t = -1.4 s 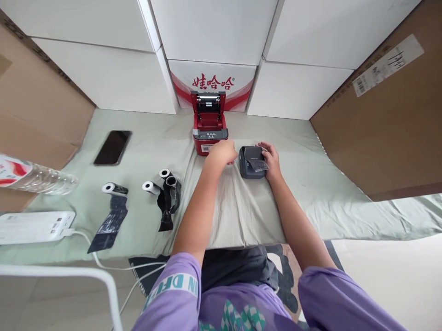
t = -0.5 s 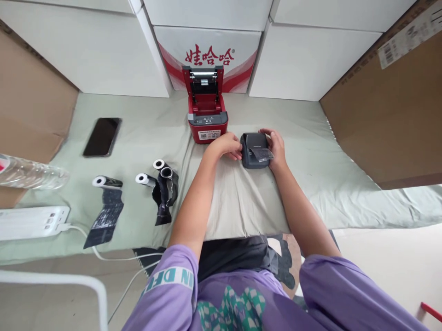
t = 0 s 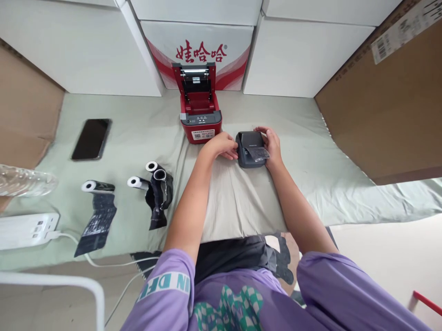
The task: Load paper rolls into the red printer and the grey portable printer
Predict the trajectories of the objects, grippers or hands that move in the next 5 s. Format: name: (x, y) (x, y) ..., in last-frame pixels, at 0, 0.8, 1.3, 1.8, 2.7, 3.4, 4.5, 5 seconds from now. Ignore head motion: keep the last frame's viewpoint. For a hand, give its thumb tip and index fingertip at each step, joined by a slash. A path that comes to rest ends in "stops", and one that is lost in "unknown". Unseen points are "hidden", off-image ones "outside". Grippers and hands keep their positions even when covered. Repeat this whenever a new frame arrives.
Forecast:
grey portable printer: (251, 149) (252, 150) (251, 148) (251, 149) (251, 148) (259, 144) (253, 147) (253, 143)
left hand: (238, 149)/(239, 149) (236, 151)/(237, 148) (237, 149)/(238, 151) (239, 148)/(237, 150) (237, 149)/(237, 152) (252, 133)/(254, 145) (247, 125)/(246, 134) (239, 127)/(241, 129)
right hand: (269, 128)/(258, 130) (266, 129)/(259, 127) (267, 130)/(260, 128) (266, 130)/(259, 128) (266, 141)/(264, 138) (248, 157)/(285, 137) (239, 164)/(270, 139) (269, 154)/(269, 139)

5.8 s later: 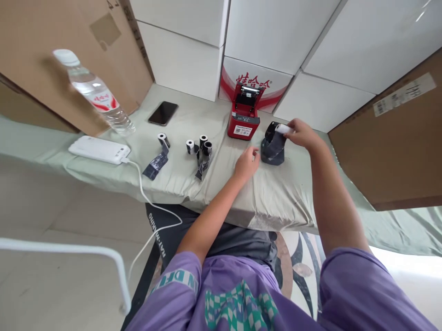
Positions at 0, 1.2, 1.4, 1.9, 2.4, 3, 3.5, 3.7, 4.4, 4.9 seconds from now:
white paper roll with dark tail: (283, 130) (174, 146) stops
dark paper roll with white end: (191, 146) (191, 146) (190, 146) (223, 125) (285, 139) (283, 135) (274, 143) hidden hidden hidden
left hand: (258, 156)/(260, 152) (242, 208)/(239, 212) (242, 207)/(240, 212) (241, 208)/(240, 212) (242, 208)/(241, 212) (240, 209)/(240, 212) (241, 208)/(241, 212) (240, 208)/(241, 212) (240, 209)/(242, 214) (240, 212)/(242, 218)
right hand: (280, 130)/(283, 128) (181, 132)/(180, 125) (190, 148)/(190, 140) (223, 123)/(225, 124) (286, 139)/(293, 138) (288, 135)/(288, 132) (274, 144)/(274, 139) (280, 133)/(281, 123) (281, 148)/(272, 144) (273, 148)/(269, 150)

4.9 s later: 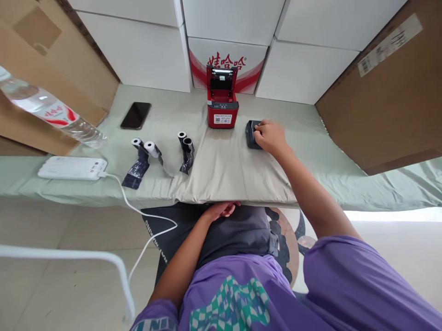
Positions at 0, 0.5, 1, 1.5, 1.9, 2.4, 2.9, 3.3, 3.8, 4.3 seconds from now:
dark paper roll with white end: (182, 138) (182, 138) (182, 138) (182, 138) (182, 138) (183, 139) (175, 112) (212, 95) (231, 85) (221, 100)
left hand: (236, 202)/(239, 207) (242, 207)/(244, 211) (248, 212)/(248, 213) (247, 211)/(247, 213) (246, 210)/(247, 212) (245, 209)/(246, 212) (245, 208)/(246, 212) (241, 202)/(243, 208) (239, 204)/(233, 207) (237, 203)/(231, 208)
right hand: (257, 132)/(254, 134) (257, 137)/(258, 130) (205, 143)/(197, 137) (184, 142)/(186, 136) (196, 145)/(194, 139) (183, 138)/(181, 132) (175, 111)/(180, 105) (213, 76)/(214, 88) (222, 69)/(224, 79) (213, 103)/(218, 97)

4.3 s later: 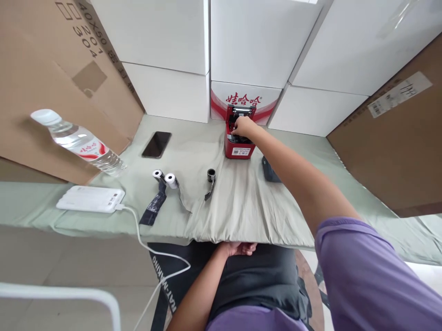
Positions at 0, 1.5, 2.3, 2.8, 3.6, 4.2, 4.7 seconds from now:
left hand: (255, 242)/(248, 247) (276, 198)/(276, 204) (241, 121)/(248, 111) (243, 118)/(247, 114) (231, 126)/(235, 122) (229, 133)/(225, 133) (229, 132)/(225, 131)
right hand: (230, 135)/(235, 129) (233, 159)/(236, 142) (235, 162)/(233, 147) (236, 162)/(234, 152) (250, 147)/(251, 141) (254, 134)/(255, 131) (254, 134)/(257, 130)

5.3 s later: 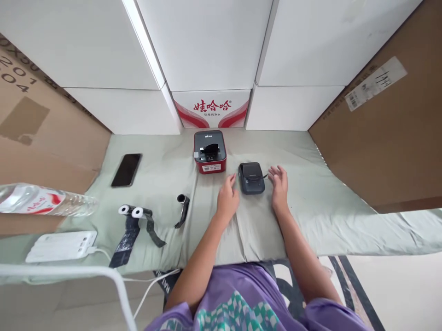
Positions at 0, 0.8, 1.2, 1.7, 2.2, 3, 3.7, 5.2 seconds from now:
grey portable printer: (251, 178) (251, 176) (250, 177) (250, 176) (251, 177) (251, 175) (247, 174) (257, 158)
left hand: (234, 187)/(237, 172) (236, 190)/(238, 175) (238, 191)/(240, 175) (235, 189)/(240, 176) (239, 186)/(244, 169) (250, 168)/(251, 166) (245, 171)/(246, 166) (255, 175)/(261, 160)
right hand: (273, 173)/(275, 165) (262, 177)/(269, 163) (264, 177)/(268, 165) (258, 179)/(265, 165) (259, 180)/(264, 167) (259, 179)/(263, 168) (248, 189)/(255, 169) (249, 186)/(264, 167)

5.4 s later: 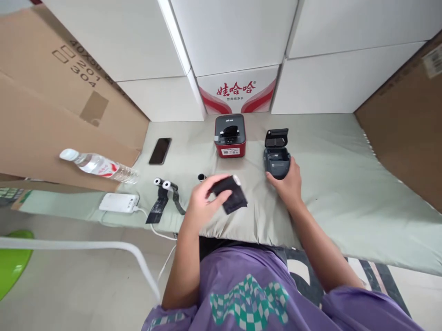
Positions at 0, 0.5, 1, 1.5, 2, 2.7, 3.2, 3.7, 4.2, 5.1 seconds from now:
white paper roll with dark tail: (169, 186) (169, 186) (169, 186) (168, 187) (152, 183) (247, 188) (254, 186) (279, 152) (276, 156) (275, 156)
dark paper roll with white end: (227, 185) (170, 180) (188, 182) stops
left hand: (228, 189)/(227, 175) (173, 182)/(167, 173) (191, 182)/(188, 176) (173, 185)/(171, 180) (143, 180)/(147, 174) (247, 192)/(248, 183) (250, 193)/(249, 182) (247, 191)/(244, 183) (246, 192)/(245, 184) (247, 192)/(248, 186)
right hand: (267, 173)/(288, 155) (267, 174)/(289, 155) (267, 175)/(289, 155) (267, 174)/(288, 156) (268, 174)/(289, 155) (250, 202)/(250, 184) (254, 187)/(259, 177) (272, 151)/(282, 148) (280, 144)/(284, 144) (265, 177)/(285, 162)

